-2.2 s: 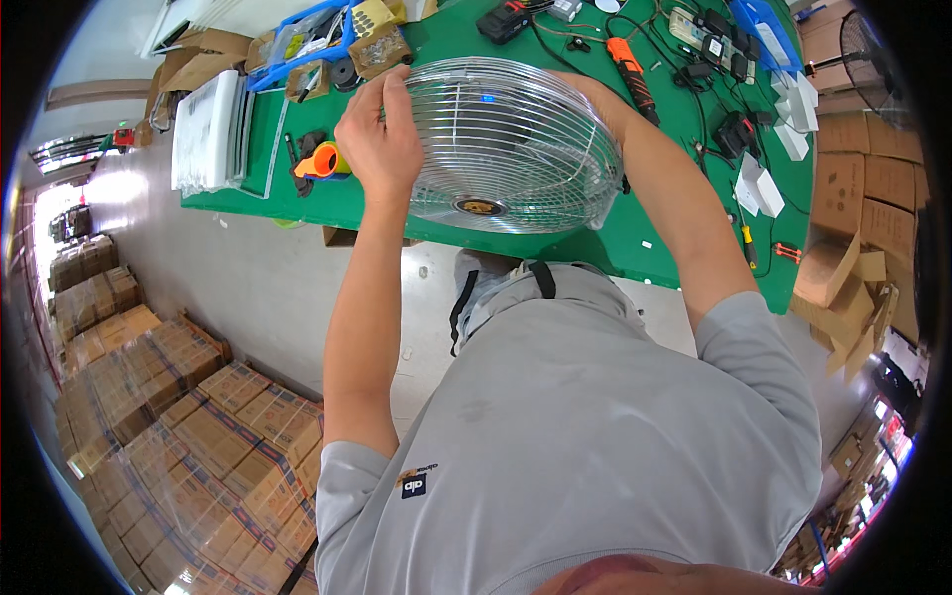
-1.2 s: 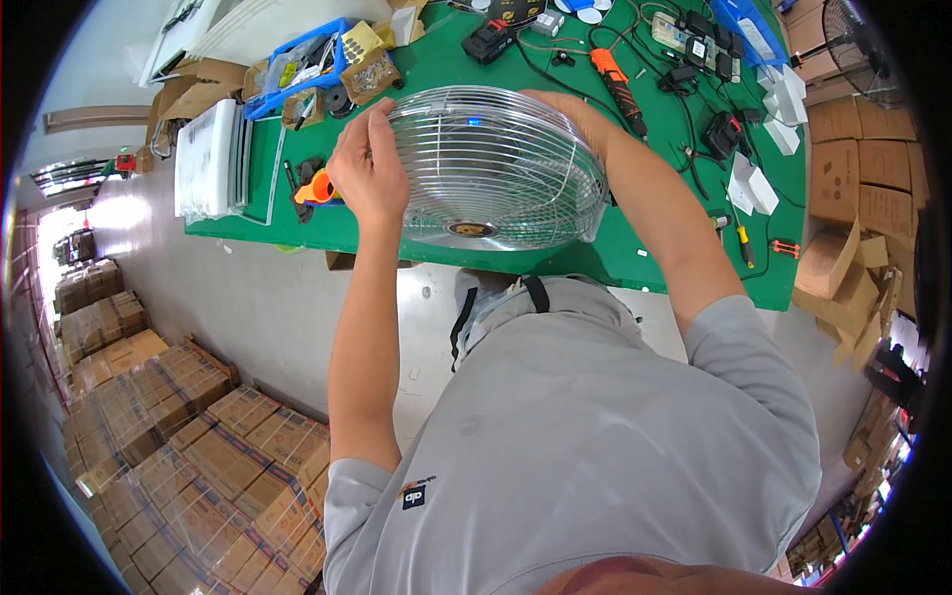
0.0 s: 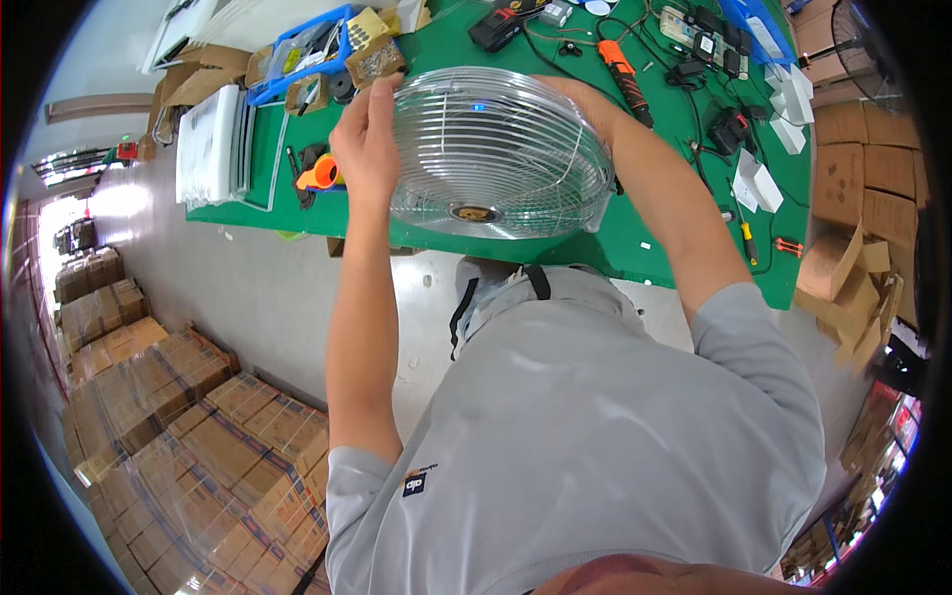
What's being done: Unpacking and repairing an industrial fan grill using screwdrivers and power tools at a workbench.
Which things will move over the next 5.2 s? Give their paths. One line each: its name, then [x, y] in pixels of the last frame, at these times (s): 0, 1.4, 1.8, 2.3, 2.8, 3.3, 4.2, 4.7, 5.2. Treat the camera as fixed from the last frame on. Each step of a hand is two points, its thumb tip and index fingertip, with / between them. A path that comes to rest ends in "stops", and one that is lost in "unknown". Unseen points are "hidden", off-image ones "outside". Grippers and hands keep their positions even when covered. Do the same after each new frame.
left hand: [377, 88]/[388, 81] [338, 79]/[401, 74] [325, 89]/[385, 70] [379, 275]/[400, 272] [420, 296]/[429, 302] [437, 284]/[441, 293] [361, 200]/[341, 181] [383, 115]/[384, 94] [363, 112]/[370, 93]
right hand: [526, 84]/[508, 88] [529, 82]/[511, 86] [530, 81]/[512, 86] [590, 106]/[579, 122] [605, 155]/[585, 153] [595, 180]/[575, 182] [648, 153]/[619, 153] [619, 146]/[597, 146] [604, 134]/[595, 126]

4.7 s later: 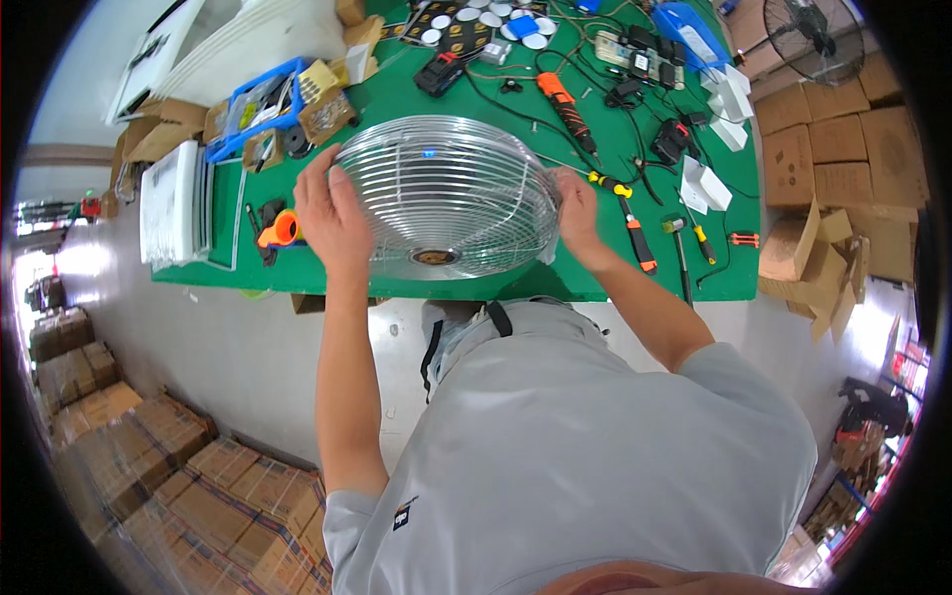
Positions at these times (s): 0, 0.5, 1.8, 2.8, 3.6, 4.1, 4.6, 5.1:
chrome wire-grille fan: [442, 198] [439, 201] [442, 202] [458, 211] [459, 206] [455, 201] stops
long yellow-and-black screwdriver: [593, 177] [593, 177] [593, 177] [593, 177] [582, 172] [671, 87] [520, 52] [507, 53]
left hand: [337, 169]/[337, 148] [318, 167]/[324, 148] [451, 201]/[415, 116] [431, 173]/[405, 118] [416, 161]/[399, 123] [416, 158]/[404, 121] stops
right hand: [564, 173]/[543, 177] [548, 165]/[538, 158] [532, 159]/[548, 201] [582, 102]/[577, 141] [596, 200]/[599, 177] [715, 42]/[686, 0] outside [440, 7]/outside

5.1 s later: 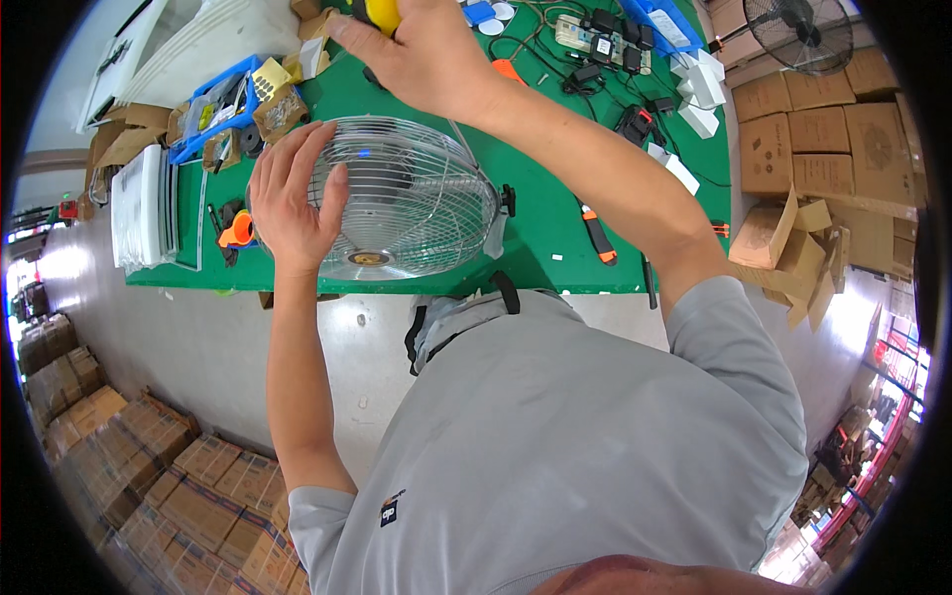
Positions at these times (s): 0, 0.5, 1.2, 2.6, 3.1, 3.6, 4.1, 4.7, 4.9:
chrome wire-grille fan: [387, 198] [383, 196] [380, 199] [388, 187] [334, 211] [334, 211] [406, 184] stops
long yellow-and-black screwdriver: [414, 52] [546, 59] [534, 157] [489, 95] [400, 253] [268, 272] [292, 254] stops
left hand: [341, 162]/[330, 128] [339, 160]/[334, 127] [343, 157]/[336, 127] [383, 74]/[373, 71] [333, 225]/[357, 204] [258, 270]/[274, 273] [285, 249]/[299, 255] [281, 235]/[298, 254] [279, 236]/[295, 254]
right hand: [343, 12]/outside outside/[553, 1] [509, 189]/[491, 160] [462, 132]/[464, 81] [376, 249]/[342, 231] [300, 202]/[269, 171] [392, 79]/[412, 60] stops

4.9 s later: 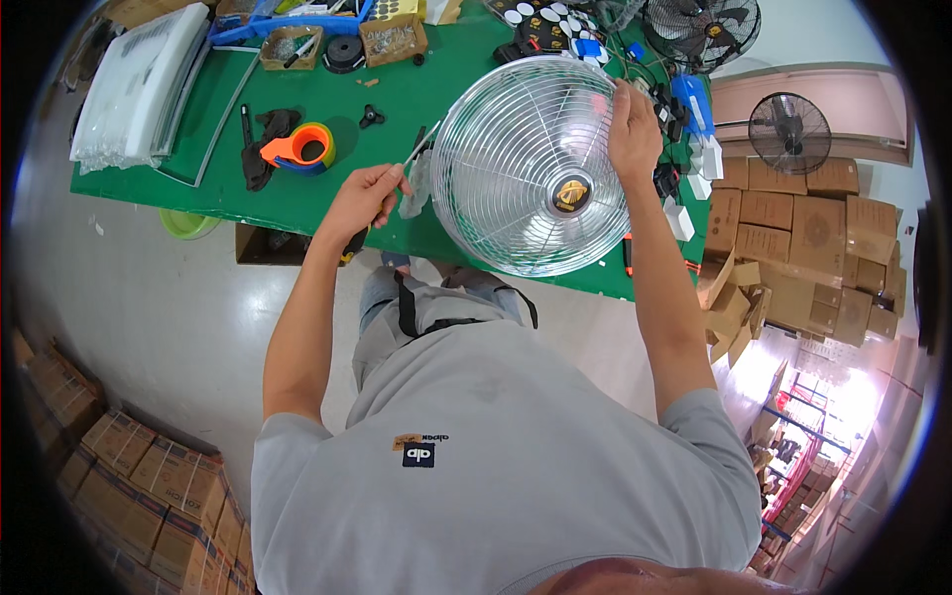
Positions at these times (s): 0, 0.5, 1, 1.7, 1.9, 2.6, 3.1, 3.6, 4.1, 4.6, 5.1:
long yellow-and-black screwdriver: [390, 190] [396, 177] [382, 180] [401, 182] [411, 178] [419, 116] [417, 90] [406, 223] [417, 237] [434, 284] [447, 276]
left hand: [401, 166]/[404, 194] [417, 155]/[412, 181] [400, 161]/[389, 186] [417, 161]/[409, 183] [423, 164]/[419, 189] [470, 76]/[429, 112] [476, 82]/[423, 103] [429, 207]/[424, 232] [430, 199]/[440, 232] [441, 268]/[450, 270] [449, 261]/[458, 259]
right hand: [623, 92]/[620, 83] [622, 93]/[620, 83] [622, 92]/[620, 82] [622, 94]/[619, 85] [619, 92]/[618, 84] [616, 94]/[615, 86] [617, 90]/[616, 85] [602, 78]/[601, 84] [607, 76]/[606, 82] [606, 66]/[604, 77] [604, 63]/[604, 74]

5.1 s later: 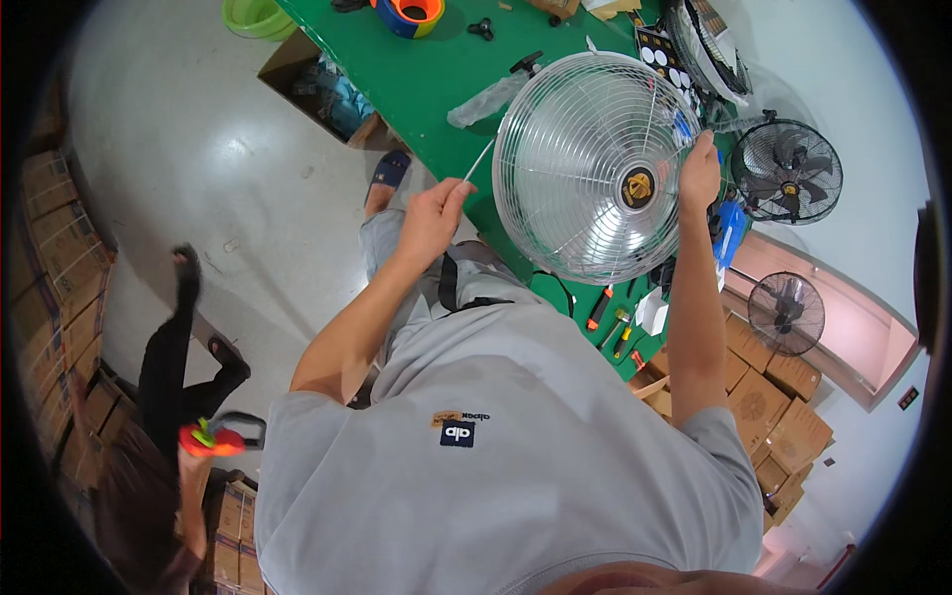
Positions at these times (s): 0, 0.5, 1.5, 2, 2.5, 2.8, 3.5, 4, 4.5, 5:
chrome wire-grille fan: [597, 168] [595, 166] [599, 164] [584, 169] [572, 166] [560, 137] [565, 144] [565, 146] [570, 156] [570, 153]
long yellow-and-black screwdriver: [449, 201] [475, 209] [467, 178] [470, 139] [431, 150] [430, 130] [445, 138] [420, 111] [416, 141] [457, 250]
left hand: [464, 187]/[471, 193] [483, 189]/[490, 192] [482, 149]/[479, 164] [508, 109]/[482, 141] [480, 108]/[469, 125] [480, 71]/[465, 106] [487, 80]/[472, 110] [482, 75]/[445, 83] [459, 109]/[441, 137] [495, 208]/[482, 239]
right hand: [709, 132]/[696, 144] [709, 135]/[694, 147] [709, 139]/[701, 143] [694, 142]/[692, 144] [670, 150]/[673, 157] [675, 118]/[677, 130] [677, 122]/[675, 136] [677, 123]/[679, 139] [687, 128]/[686, 137] [695, 125]/[690, 127]

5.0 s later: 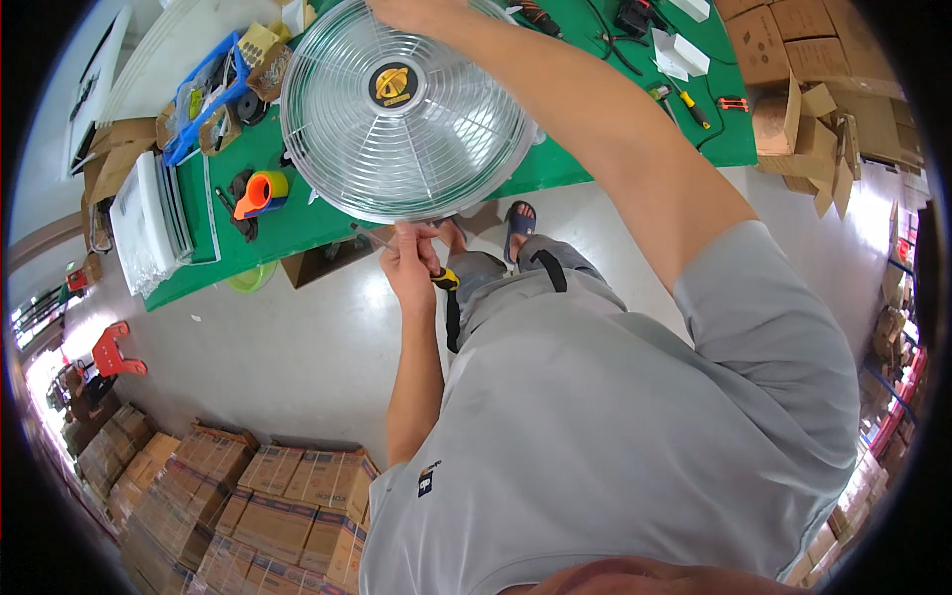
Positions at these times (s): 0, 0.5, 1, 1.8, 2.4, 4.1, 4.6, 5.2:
long yellow-and-black screwdriver: [421, 268] [460, 255] [701, 161] [648, 50] [577, 8] [616, 92] [584, 89] [573, 80]
left hand: [398, 224]/[433, 236] [384, 217]/[433, 227] [525, 139]/[548, 142] [438, 72]/[398, 35] [442, 77]/[402, 36] [430, 61]/[389, 25] stops
right hand: outside [561, 145]/[552, 139] [624, 169]/[614, 135] [649, 12]/[641, 19] outside [554, 102]/[560, 98] [568, 122]/[548, 104] [643, 108]/[652, 98]

